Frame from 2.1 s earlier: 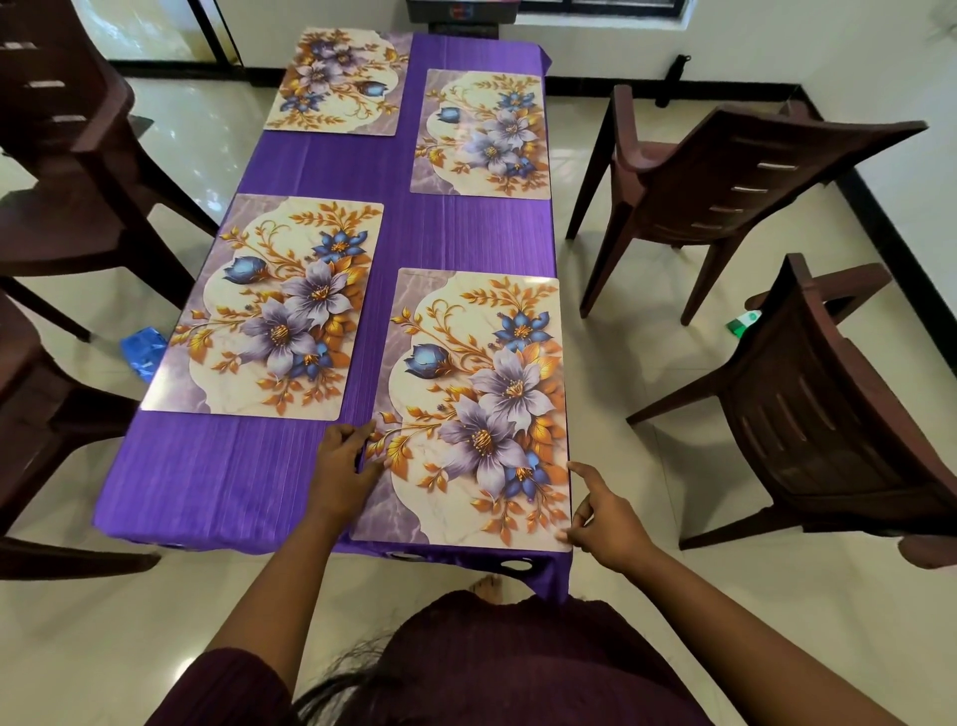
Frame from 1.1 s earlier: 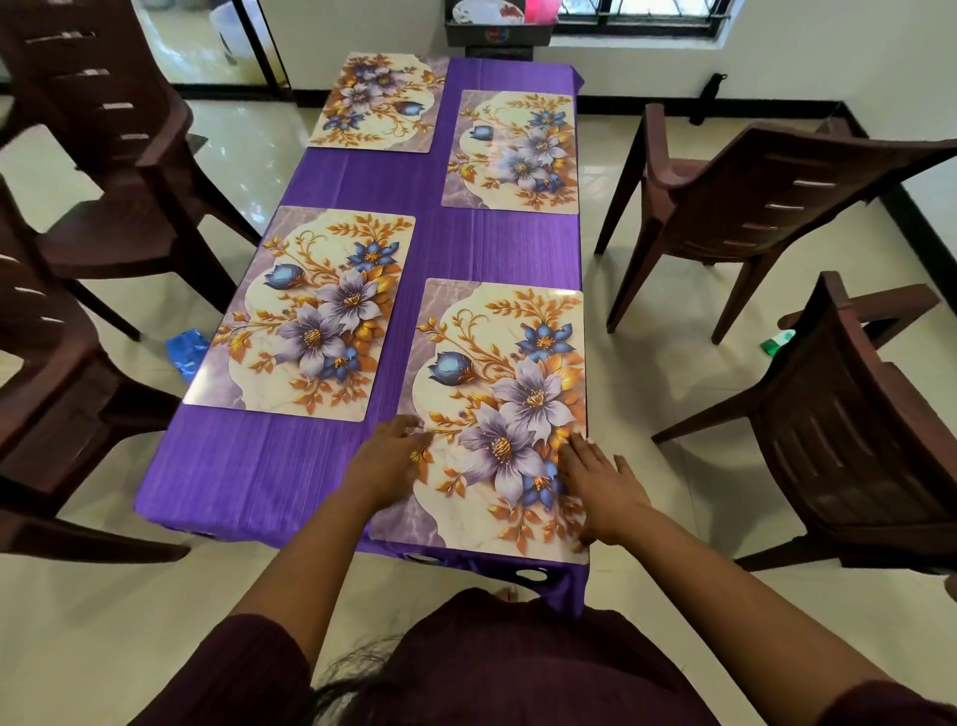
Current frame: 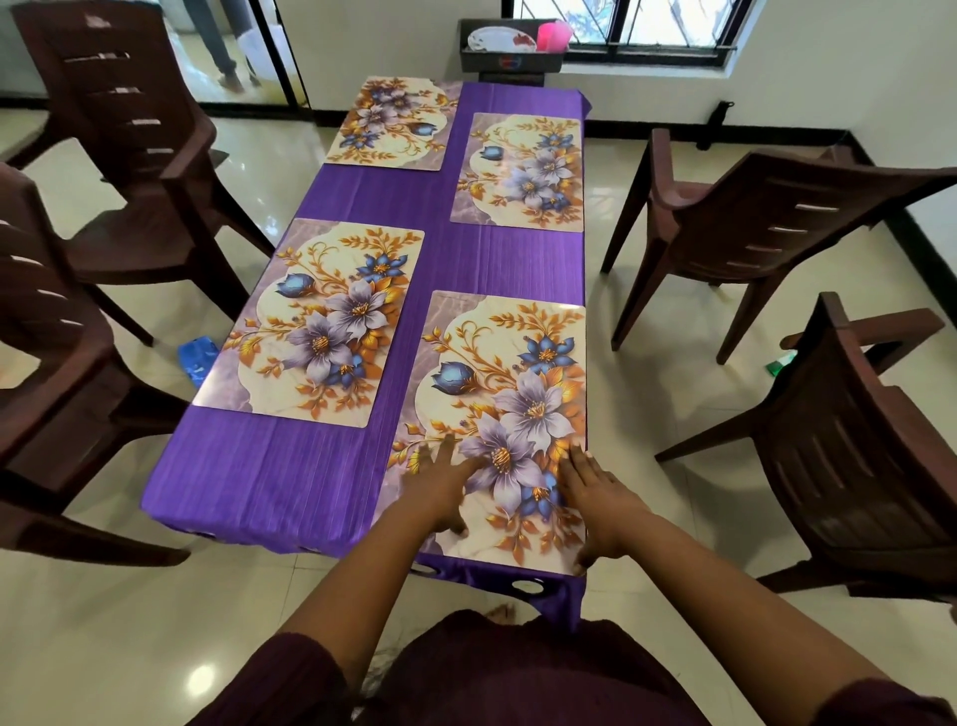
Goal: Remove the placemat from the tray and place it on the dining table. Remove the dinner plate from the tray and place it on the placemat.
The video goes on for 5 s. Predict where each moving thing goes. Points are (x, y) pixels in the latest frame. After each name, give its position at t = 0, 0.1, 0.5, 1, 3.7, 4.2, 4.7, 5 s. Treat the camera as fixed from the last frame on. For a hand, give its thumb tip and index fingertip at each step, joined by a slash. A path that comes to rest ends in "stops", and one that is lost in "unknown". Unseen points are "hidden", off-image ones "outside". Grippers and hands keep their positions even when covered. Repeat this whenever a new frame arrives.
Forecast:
left hand: (462, 533)/(482, 454) (472, 528)/(482, 455) (505, 467)/(482, 421) (641, 426)/(624, 385) (815, 188)/(810, 193) unknown
right hand: (568, 556)/(561, 448) (568, 558)/(561, 450) (600, 543)/(620, 472) (684, 456)/(688, 410) (792, 150)/(782, 157) (785, 139)/(783, 157) (705, 113)/(708, 124) (675, 94)/(675, 96)

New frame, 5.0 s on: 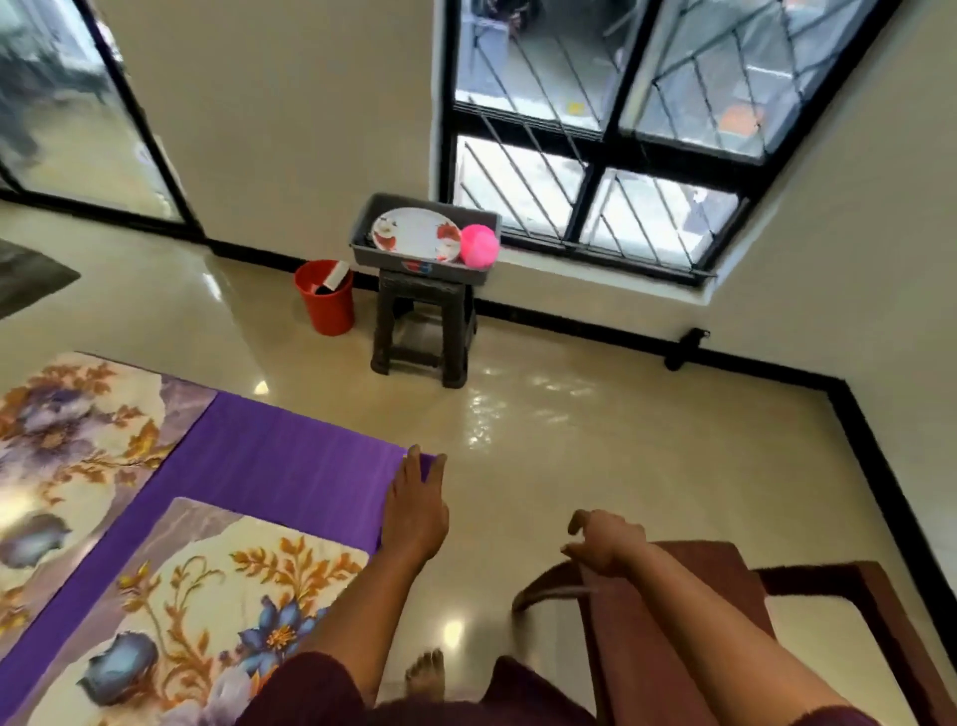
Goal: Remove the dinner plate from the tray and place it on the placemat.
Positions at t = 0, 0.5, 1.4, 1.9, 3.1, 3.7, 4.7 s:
white dinner plate with roses: (416, 235) (416, 235) (416, 235) (416, 235) (417, 239) (415, 205) (419, 229)
left hand: (437, 496)/(436, 448) (425, 398)/(421, 358) (441, 277)/(430, 259) (402, 221)/(395, 213) (383, 245)/(372, 247) (373, 218)/(368, 220) (377, 243)/(376, 246)
right hand: (560, 536)/(567, 516) (501, 411)/(494, 386) (504, 259)/(503, 257) (450, 199)/(450, 200) (453, 237)/(458, 238) (452, 195)/(455, 195) (455, 221)/(460, 221)

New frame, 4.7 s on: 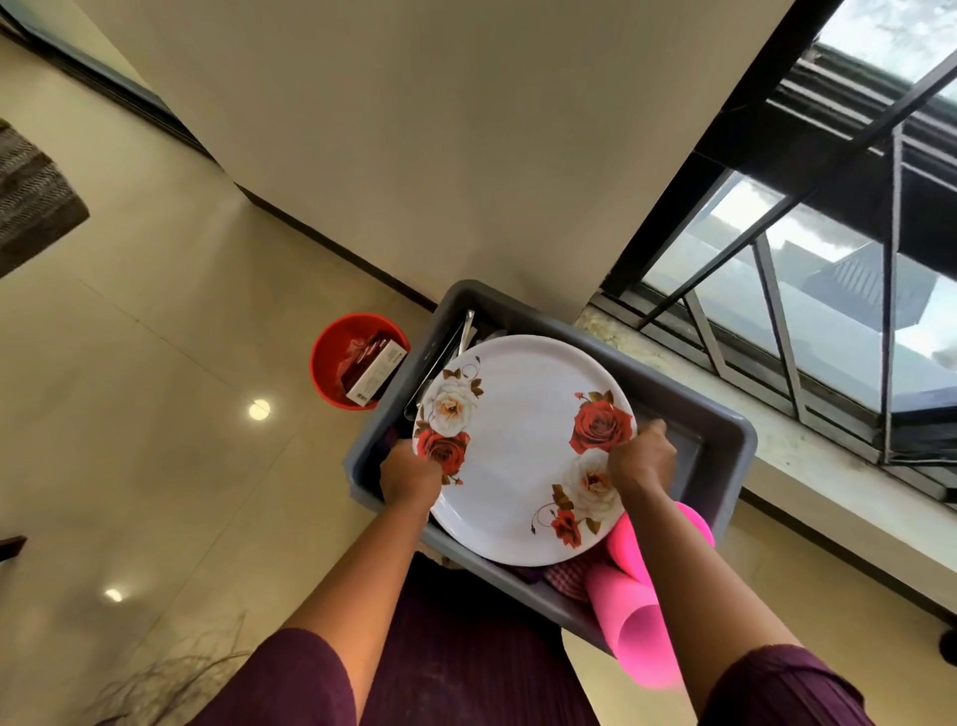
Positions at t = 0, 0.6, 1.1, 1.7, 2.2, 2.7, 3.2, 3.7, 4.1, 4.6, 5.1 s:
white dinner plate with roses: (525, 449) (485, 465) (258, 671) outside outside outside outside outside outside outside outside
left hand: (418, 466)/(420, 455) (351, 491)/(334, 498) outside outside outside outside outside outside outside outside outside
right hand: (626, 446)/(639, 439) (608, 428)/(623, 409) (358, 524)/(367, 477) outside outside outside outside outside outside outside outside

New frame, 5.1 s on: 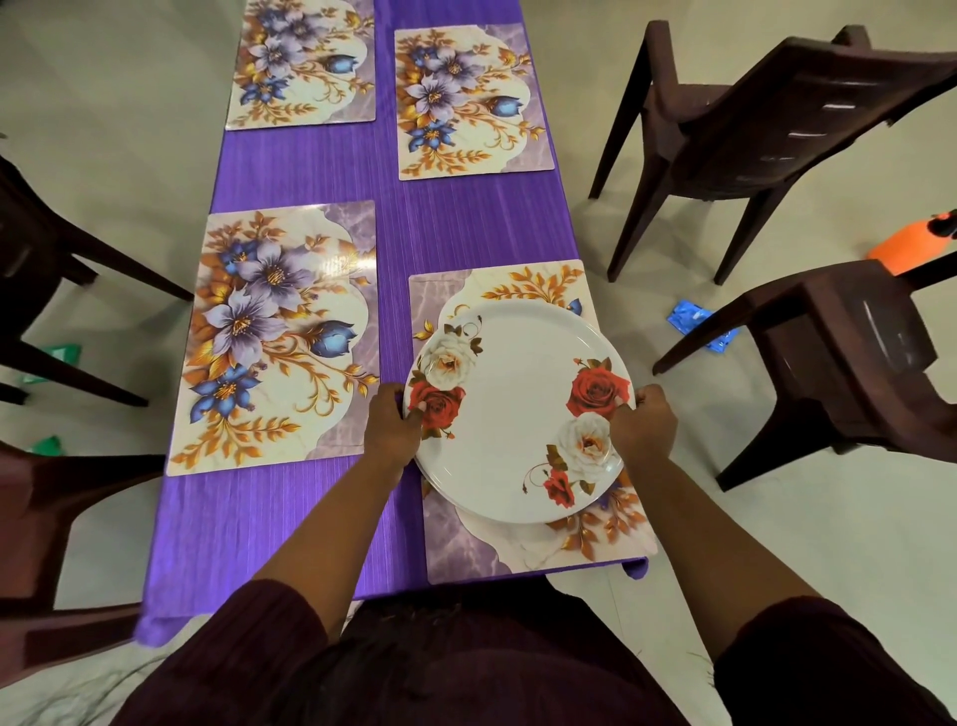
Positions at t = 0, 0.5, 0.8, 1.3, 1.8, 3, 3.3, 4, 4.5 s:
white dinner plate with roses: (519, 410) (514, 414) (514, 414) (512, 413) (508, 410) (301, 282) (308, 296) (277, 337) (270, 330)
left hand: (421, 404)/(412, 395) (420, 404)/(410, 394) (419, 405)/(409, 396) (406, 404)/(402, 402) (406, 392)/(391, 381) (230, 393)/(227, 399) (231, 397)/(211, 401) (151, 391)/(151, 397) (172, 358)/(166, 359)
right hand: (623, 399)/(630, 402) (616, 401)/(629, 402) (613, 403)/(625, 403) (627, 404)/(633, 400) (606, 401)/(627, 377) (623, 405)/(630, 408) (622, 401)/(631, 403) (392, 322)/(390, 335) (369, 353)/(379, 358)

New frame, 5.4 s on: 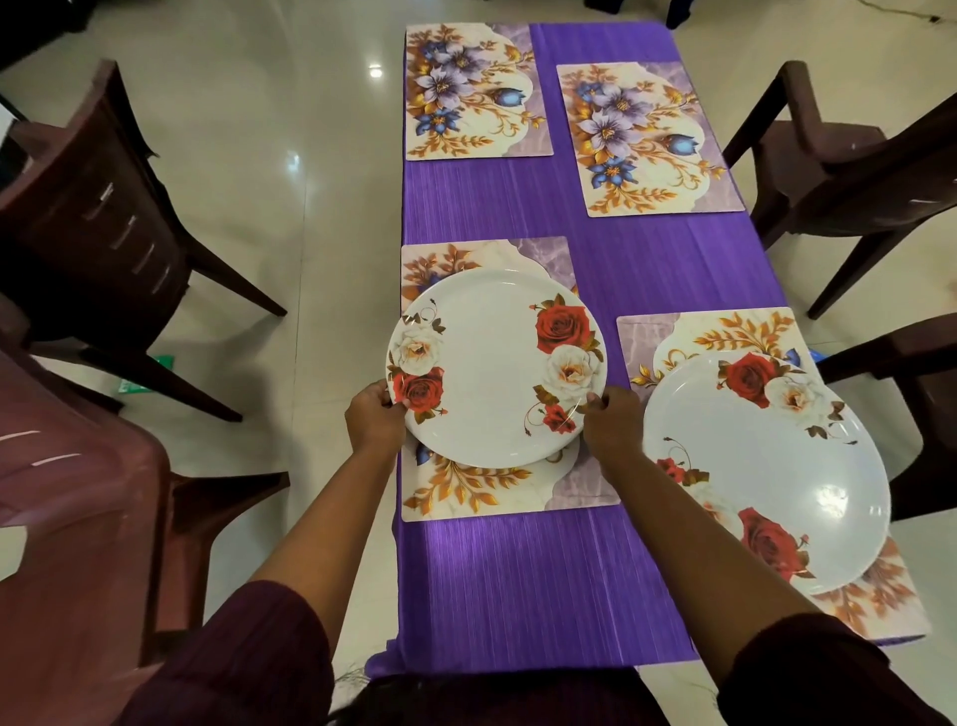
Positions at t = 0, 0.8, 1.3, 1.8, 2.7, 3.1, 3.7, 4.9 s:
left hand: (405, 395)/(402, 388) (405, 396)/(400, 384) (404, 397)/(397, 382) (406, 390)/(393, 375) (405, 393)/(386, 377) (414, 408)/(398, 402) (419, 407)/(399, 399) (572, 427)/(556, 388)
right hand: (587, 398)/(586, 405) (586, 401)/(593, 407) (574, 405)/(596, 374) (575, 397)/(600, 363) (574, 396)/(598, 368) (569, 418)/(581, 417) (578, 420)/(588, 409) (656, 456)/(664, 423)

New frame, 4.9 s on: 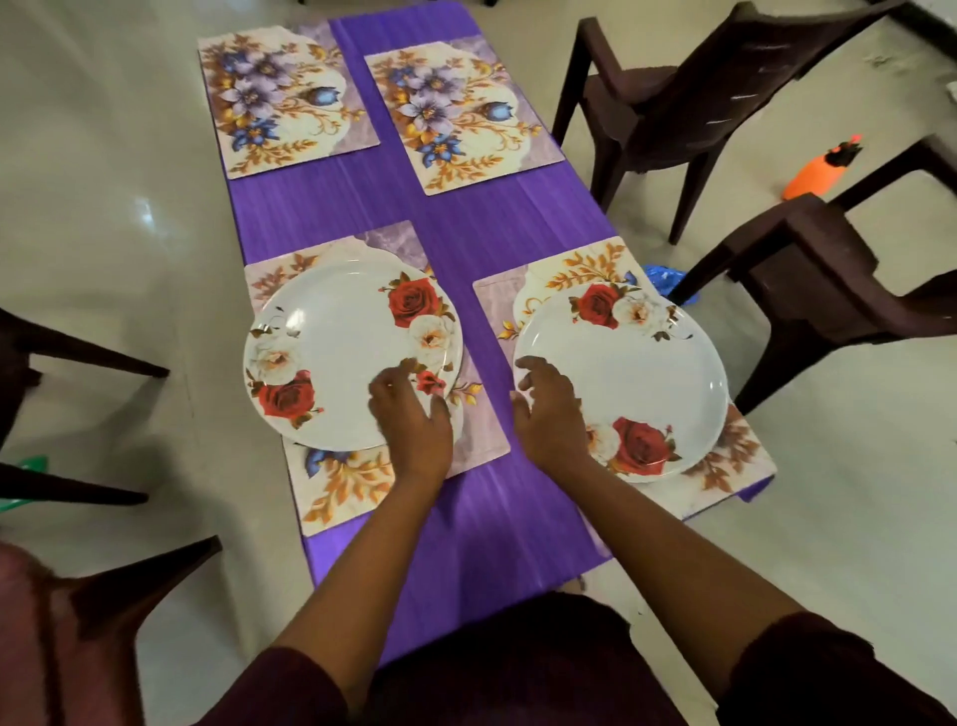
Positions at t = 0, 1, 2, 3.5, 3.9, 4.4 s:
left hand: (437, 393)/(413, 362) (559, 436)/(532, 424) (556, 420)/(531, 409) (735, 646)/(764, 647) outside outside
right hand: (518, 396)/(518, 365) (708, 409)/(717, 424) (702, 397)/(706, 410) outside outside outside

